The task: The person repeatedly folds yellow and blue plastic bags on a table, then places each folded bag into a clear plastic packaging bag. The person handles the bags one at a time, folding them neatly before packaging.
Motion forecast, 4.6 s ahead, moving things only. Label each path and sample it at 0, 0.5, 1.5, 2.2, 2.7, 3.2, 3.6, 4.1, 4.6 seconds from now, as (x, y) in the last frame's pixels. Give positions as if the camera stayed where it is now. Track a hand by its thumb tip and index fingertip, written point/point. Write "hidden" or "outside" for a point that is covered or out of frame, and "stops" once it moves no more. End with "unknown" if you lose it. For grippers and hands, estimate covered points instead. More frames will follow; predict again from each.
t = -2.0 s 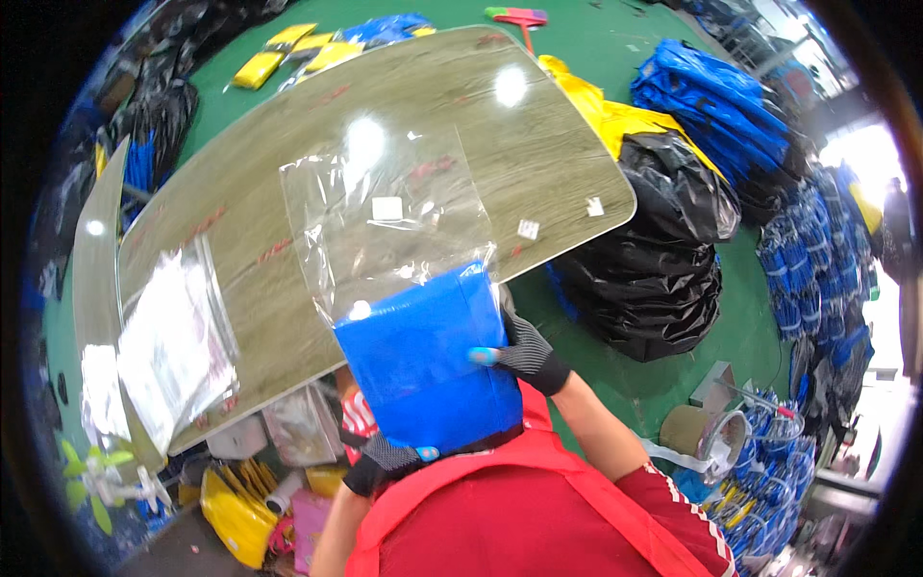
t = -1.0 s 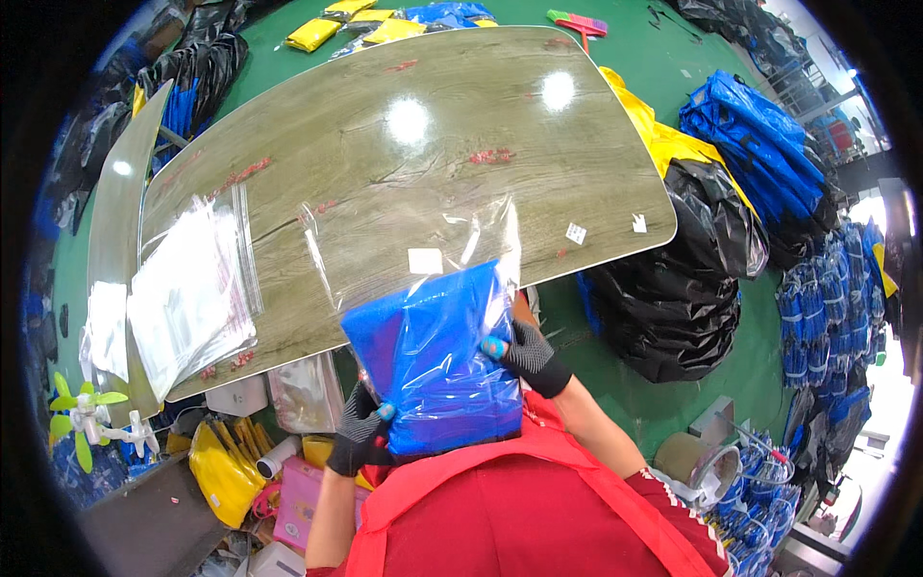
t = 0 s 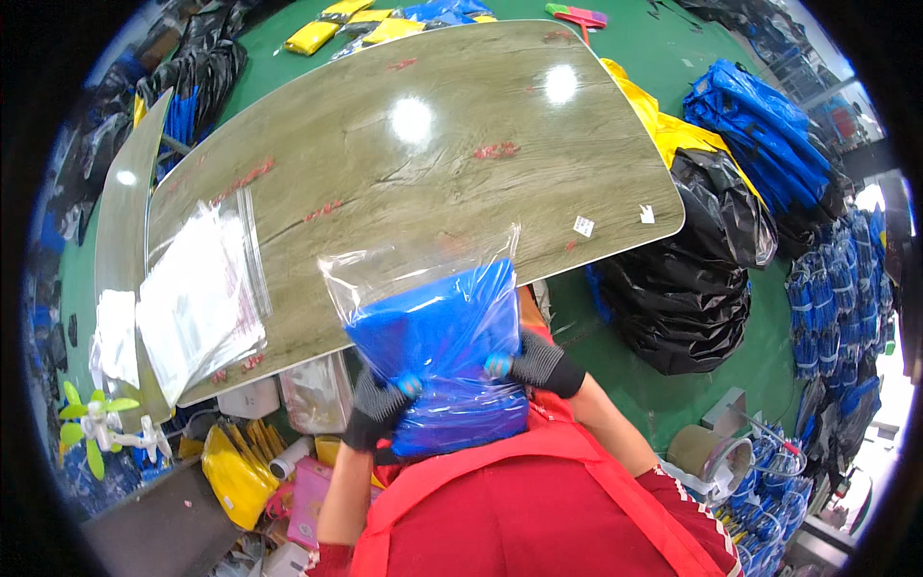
folded blue and black bag: (444, 358) (467, 365) (450, 298) (475, 332) (415, 254) (408, 149) (412, 147) (396, 67) (442, 303)
clear packaging bag: (436, 335) (467, 375) (460, 320) (471, 324) (406, 242) (404, 136) (407, 135) (390, 48) (436, 277)
left hand: (399, 388)/(387, 354) (376, 341)/(378, 309) (330, 272)/(336, 262) (312, 216)/(308, 204) (312, 137)/(340, 116) (271, 117)/(289, 114) (296, 122)/(315, 119) (208, 82)/(233, 84) (338, 232)/(354, 235)
right hand: (475, 375)/(468, 343) (503, 269)/(469, 254) (502, 251)/(493, 237) (495, 182)/(499, 169) (382, 46)/(354, 43) (518, 114)/(505, 105) (501, 95)/(483, 100) outside (494, 185)/(456, 201)

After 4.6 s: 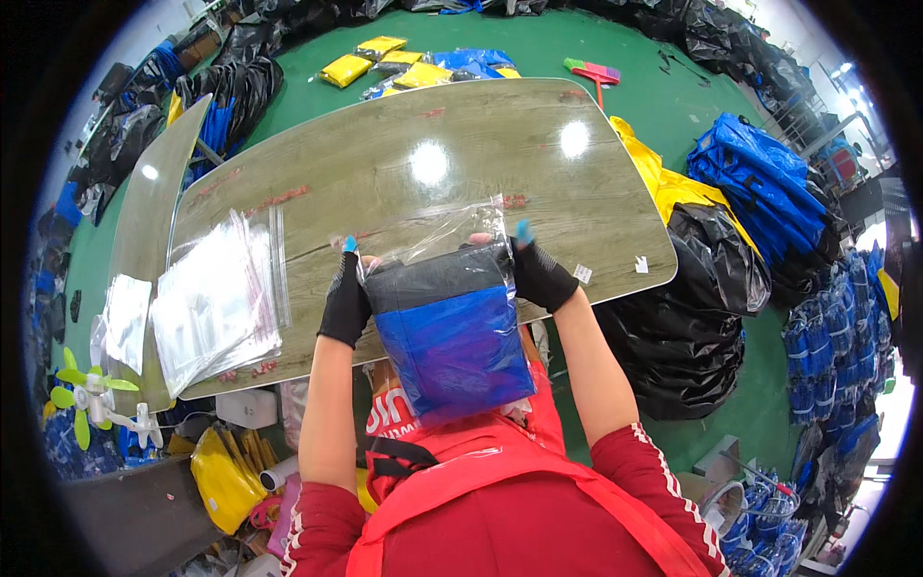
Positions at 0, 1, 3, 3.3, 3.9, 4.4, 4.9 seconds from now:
folded blue and black bag: (450, 335) (451, 354) (430, 71) (423, 38) stops
clear packaging bag: (447, 310) (450, 324) (415, 65) (423, 38) stops
yellow and black bag: (695, 219) (695, 219) (695, 219) (695, 219) (720, 193) (518, 253) (477, 291)
thin adhesive backing strip: hidden hidden hidden (348, 42) (275, 157) stops
left hand: (362, 260)/(376, 265) (378, 241)/(396, 239) (320, 119)/(350, 108) (494, 85)/(506, 55) (459, 262)/(463, 250) (297, 233)/(303, 219) (288, 414)/(279, 407)
right hand: (506, 231)/(471, 243) (502, 233)/(498, 246) (488, 255)/(485, 245) (465, 268)/(462, 242) (751, 200)/(752, 200) (616, 407)/(607, 396) (669, 234)/(672, 236)

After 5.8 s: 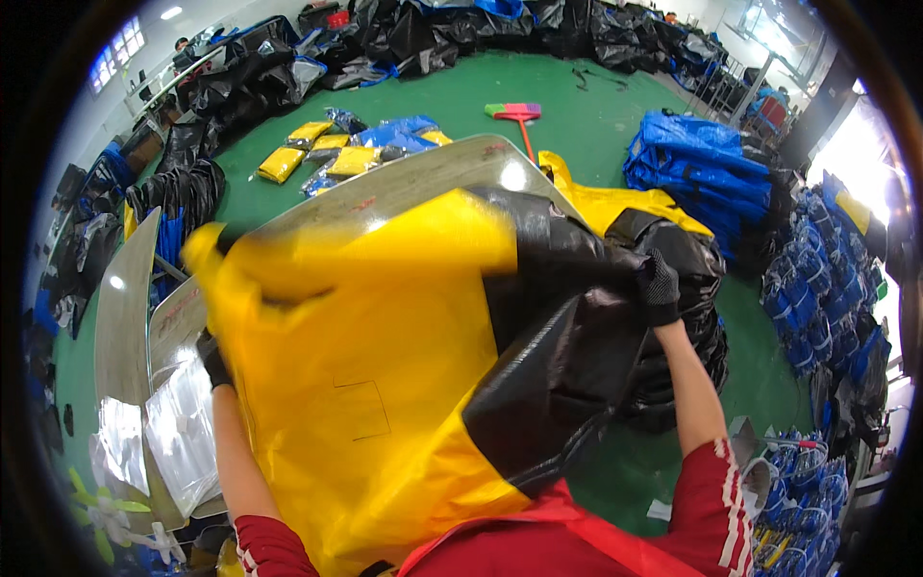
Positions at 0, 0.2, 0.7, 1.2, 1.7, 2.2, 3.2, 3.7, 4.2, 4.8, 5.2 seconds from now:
yellow and black bag: (425, 368) (407, 358) (412, 369) (378, 352) (430, 363) (418, 378) (417, 347) (419, 357) (428, 392) (432, 387) (418, 362)
left hand: (239, 315)/(236, 307) (211, 334)/(209, 319) (259, 314)/(246, 313) (381, 307)/(370, 279) (480, 366)/(489, 323) (459, 538)/(463, 514) (361, 308)/(330, 266) (425, 317)/(417, 273) (243, 309)/(247, 285) (380, 363)/(374, 323) (445, 320)/(440, 280)
right hand: (618, 261)/(626, 253) (606, 252)/(606, 243) (513, 263)/(521, 254) (536, 306)/(539, 306) (644, 356)/(653, 344) (476, 294)/(473, 254) (464, 249)/(459, 231) (447, 231)/(446, 218) (479, 365)/(476, 346) (545, 265)/(550, 213) (514, 216)/(497, 184)

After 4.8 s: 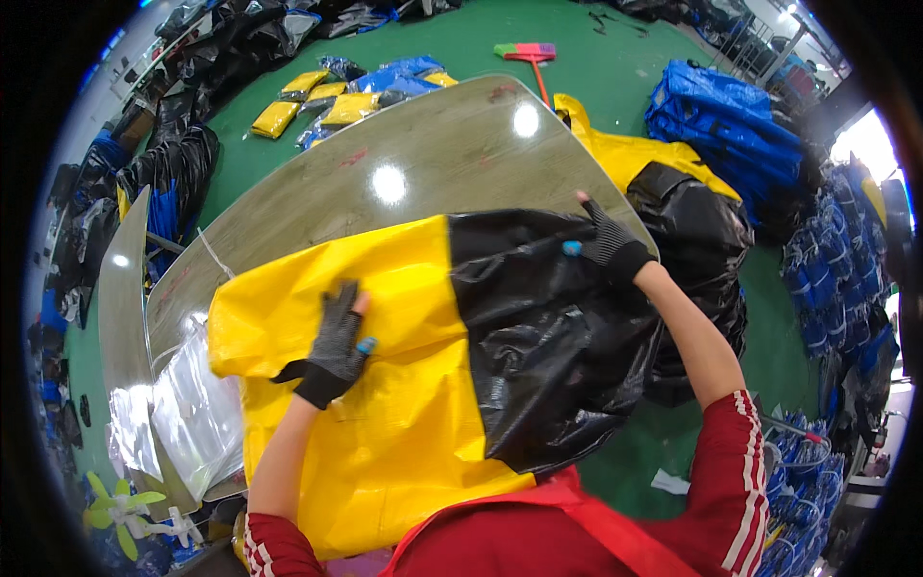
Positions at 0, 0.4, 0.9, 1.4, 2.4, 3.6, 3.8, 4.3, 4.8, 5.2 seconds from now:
yellow and black bag: (433, 361) (418, 332) (404, 307) (394, 310) (377, 327) (419, 317) (422, 312) (457, 334) (425, 351) (435, 332)
left hand: (375, 339)/(367, 294) (447, 286)/(441, 241) (523, 284)/(514, 244) (271, 457)/(265, 432) (225, 433)/(190, 366) (353, 298)/(339, 240) (436, 288)/(441, 252) (483, 371)/(497, 334) (280, 469)/(269, 454) (268, 405)/(235, 382)
right hand: (561, 226)/(568, 167) (526, 168)/(505, 132) (543, 273)/(544, 260) (507, 247)/(517, 241) (524, 264)/(539, 251) (512, 268)/(514, 235) (515, 328)/(518, 284) (494, 262)/(503, 255) (476, 250)/(496, 246) (483, 239)/(502, 237)

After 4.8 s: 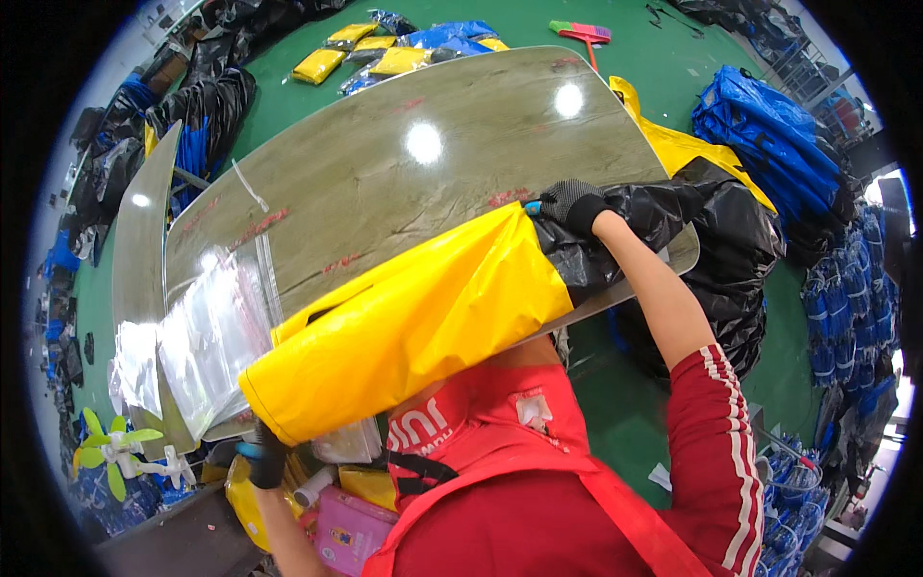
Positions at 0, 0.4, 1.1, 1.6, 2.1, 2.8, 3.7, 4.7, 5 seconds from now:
yellow and black bag: (461, 303) (477, 283) (480, 276) (414, 295) (415, 300) (480, 258) (484, 265) (474, 256) (479, 275)
clear packaging bag: hidden hidden hidden hidden hidden hidden hidden (226, 338) (335, 316)
left hand: (290, 411)/(280, 394) (290, 341)/(259, 313) (573, 264)/(552, 214) (502, 338)/(499, 286) (322, 326)/(277, 300) (506, 268)/(487, 215) (495, 189)/(504, 163) (278, 310)/(273, 300) (373, 330)/(361, 328)
right hand: (525, 209)/(543, 209) (533, 200)/(550, 201) (678, 214)/(695, 206) (478, 300)/(471, 237) (397, 304)/(403, 255) (441, 342)/(429, 302) (518, 272)/(518, 222) (531, 266)/(518, 243) (538, 272)/(523, 246)

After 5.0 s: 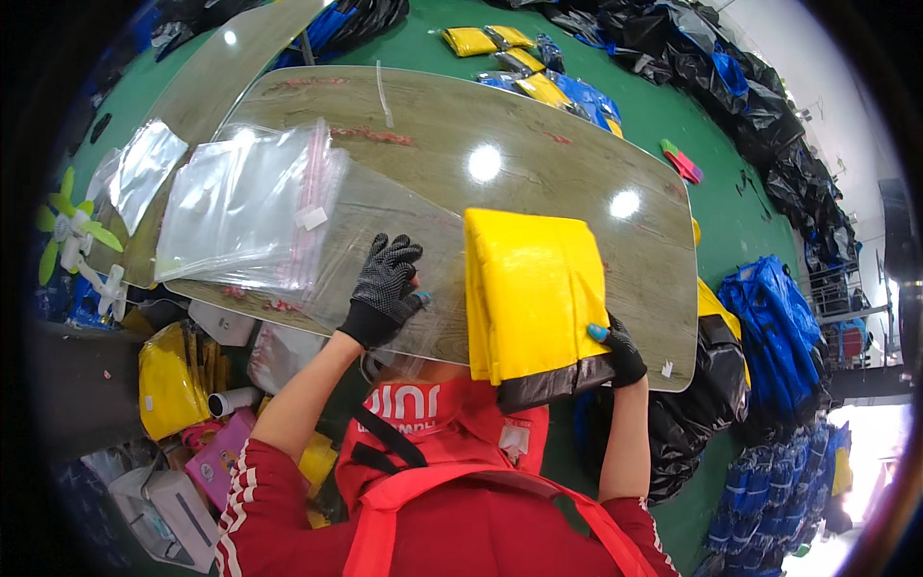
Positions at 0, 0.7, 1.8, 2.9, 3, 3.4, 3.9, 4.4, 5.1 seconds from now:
yellow and black bag: (537, 306) (435, 372) (440, 385) (468, 400) (501, 410) (503, 415) (476, 406) (520, 385) (524, 374)
clear packaging bag: (397, 260) (383, 243) (443, 254) (506, 297) (529, 330) (527, 364) (482, 383) (519, 380) (514, 394)
left hand: (421, 294)/(415, 285) (413, 314)/(414, 311) (388, 314)/(395, 307) (430, 374)/(428, 348) (464, 415)/(463, 379) (442, 410)/(443, 387) (434, 386)/(436, 367) (455, 420)/(473, 388) (485, 309)/(484, 285)
right hand: (589, 331)/(580, 305) (504, 314)/(507, 304) (517, 315)/(520, 323) (504, 461)/(509, 421) (546, 419)/(552, 386) (558, 424)/(552, 393) (525, 433)/(517, 404) (581, 397)/(555, 371) (590, 344)/(580, 334)

